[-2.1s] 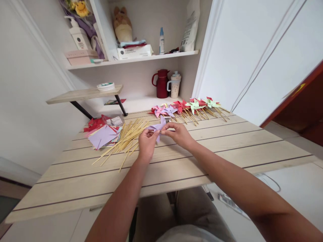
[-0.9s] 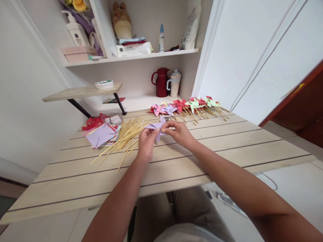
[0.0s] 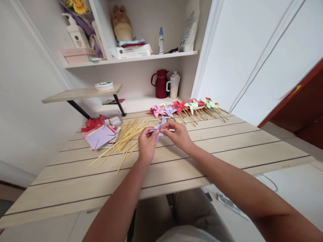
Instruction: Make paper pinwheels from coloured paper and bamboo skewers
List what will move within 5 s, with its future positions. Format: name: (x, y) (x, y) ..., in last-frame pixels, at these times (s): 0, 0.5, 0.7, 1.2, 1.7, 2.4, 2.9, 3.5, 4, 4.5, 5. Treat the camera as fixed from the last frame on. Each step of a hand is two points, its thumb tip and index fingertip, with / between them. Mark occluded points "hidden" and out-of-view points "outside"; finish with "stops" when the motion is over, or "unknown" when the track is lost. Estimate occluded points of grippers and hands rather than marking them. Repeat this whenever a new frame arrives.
right hand: (160, 130)/(163, 131) (159, 130)/(165, 112) (160, 129)/(161, 116) (160, 130)/(162, 118) (160, 130)/(161, 119) (161, 130)/(162, 120) (161, 131)/(165, 112) (160, 131)/(163, 128) (159, 131)/(163, 129) stops

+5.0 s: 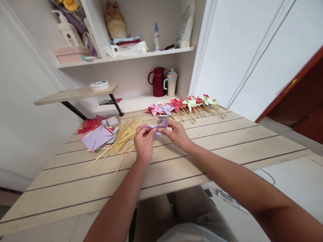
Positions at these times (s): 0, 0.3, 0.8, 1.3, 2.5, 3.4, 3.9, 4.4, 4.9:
right hand: (157, 129)/(158, 130) (157, 129)/(158, 130) (157, 129)/(156, 128) (159, 129)/(158, 130) (158, 129)/(158, 126) (159, 128)/(161, 128) (158, 128)/(160, 130) (159, 127)/(161, 131) (163, 126)/(162, 129)

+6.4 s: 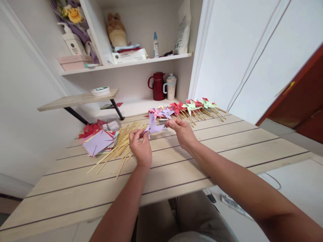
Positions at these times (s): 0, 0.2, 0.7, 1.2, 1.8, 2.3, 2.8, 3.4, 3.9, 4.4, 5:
purple paper pinwheel: (153, 126) (153, 127) (153, 127) (154, 126) (158, 127) (161, 127) (161, 128) (160, 131) (161, 135) stops
left hand: (146, 131)/(147, 131) (147, 131)/(147, 131) (146, 131)/(146, 131) (148, 131)/(147, 130) (152, 131)/(152, 131) (156, 132)/(155, 131) (155, 133)/(156, 132) (156, 134)/(159, 132) (155, 136)/(160, 133) (156, 136)/(161, 134) (155, 136)/(158, 131)
right hand: (168, 121)/(168, 125) (167, 121)/(168, 125) (172, 118)/(169, 123) (170, 120)/(171, 125) (158, 133)/(160, 119) (159, 132)/(163, 131) (160, 131)/(164, 131) (160, 131)/(164, 132) (162, 131)/(162, 131) stops

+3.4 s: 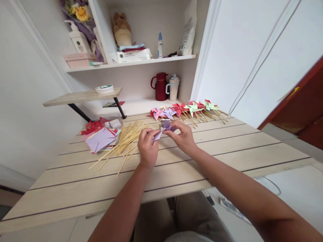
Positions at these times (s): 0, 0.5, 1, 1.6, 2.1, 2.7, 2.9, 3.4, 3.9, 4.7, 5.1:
purple paper pinwheel: (162, 130) (163, 134) (164, 135) (162, 134) (169, 126) stops
left hand: (158, 133)/(161, 132) (157, 135)/(162, 132) (159, 135)/(163, 133) (157, 135)/(160, 130) (118, 130)/(120, 127) (136, 133)/(140, 132) (136, 134)/(139, 133) (114, 128)/(115, 126) (124, 159)/(120, 164) (131, 138)/(131, 139) (139, 141)/(138, 142)
right hand: (163, 130)/(166, 132) (165, 130)/(165, 131) (165, 131)/(164, 133) (166, 130)/(164, 132) (170, 126)/(171, 126) (168, 127)/(169, 128) stops

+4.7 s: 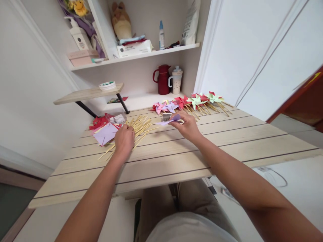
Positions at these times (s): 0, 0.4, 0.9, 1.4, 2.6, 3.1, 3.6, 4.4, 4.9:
purple paper pinwheel: (169, 121) (168, 121) (172, 118) (184, 105) (168, 126) stops
bamboo skewer: hidden hidden (136, 141) (169, 139) (140, 125) (154, 127) (156, 129) (163, 130) (163, 129)
left hand: (134, 132)/(134, 133) (142, 134)/(141, 135) (141, 131)/(143, 133) (166, 141)/(166, 146) (142, 122)/(145, 118) (156, 127)/(161, 122) (158, 126)/(163, 123) (165, 128)/(170, 131) (163, 129)/(168, 131)
right hand: (168, 122)/(170, 123) (168, 122)/(169, 123) (168, 121)/(171, 121) (187, 105)/(187, 108) (172, 124)/(171, 124) (173, 123)/(172, 124) (172, 124)/(172, 124) (171, 125)/(171, 125) (173, 122)/(172, 123)

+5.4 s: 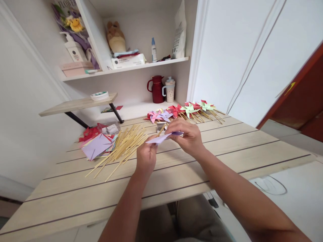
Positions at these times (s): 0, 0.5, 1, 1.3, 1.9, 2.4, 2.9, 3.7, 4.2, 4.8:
left hand: (157, 140)/(162, 141) (156, 141)/(161, 140) (157, 141)/(162, 142) (156, 141)/(162, 141) (152, 142)/(158, 141) (153, 143)/(158, 141) (153, 144)/(158, 136) stops
right hand: (166, 135)/(165, 136) (166, 135)/(165, 135) (167, 134)/(166, 134) (167, 135)/(166, 134) (166, 134)/(166, 134) (166, 134)/(167, 134) (168, 136)/(172, 125) (167, 134)/(168, 133) (167, 136)/(167, 126) (167, 135)/(169, 133)

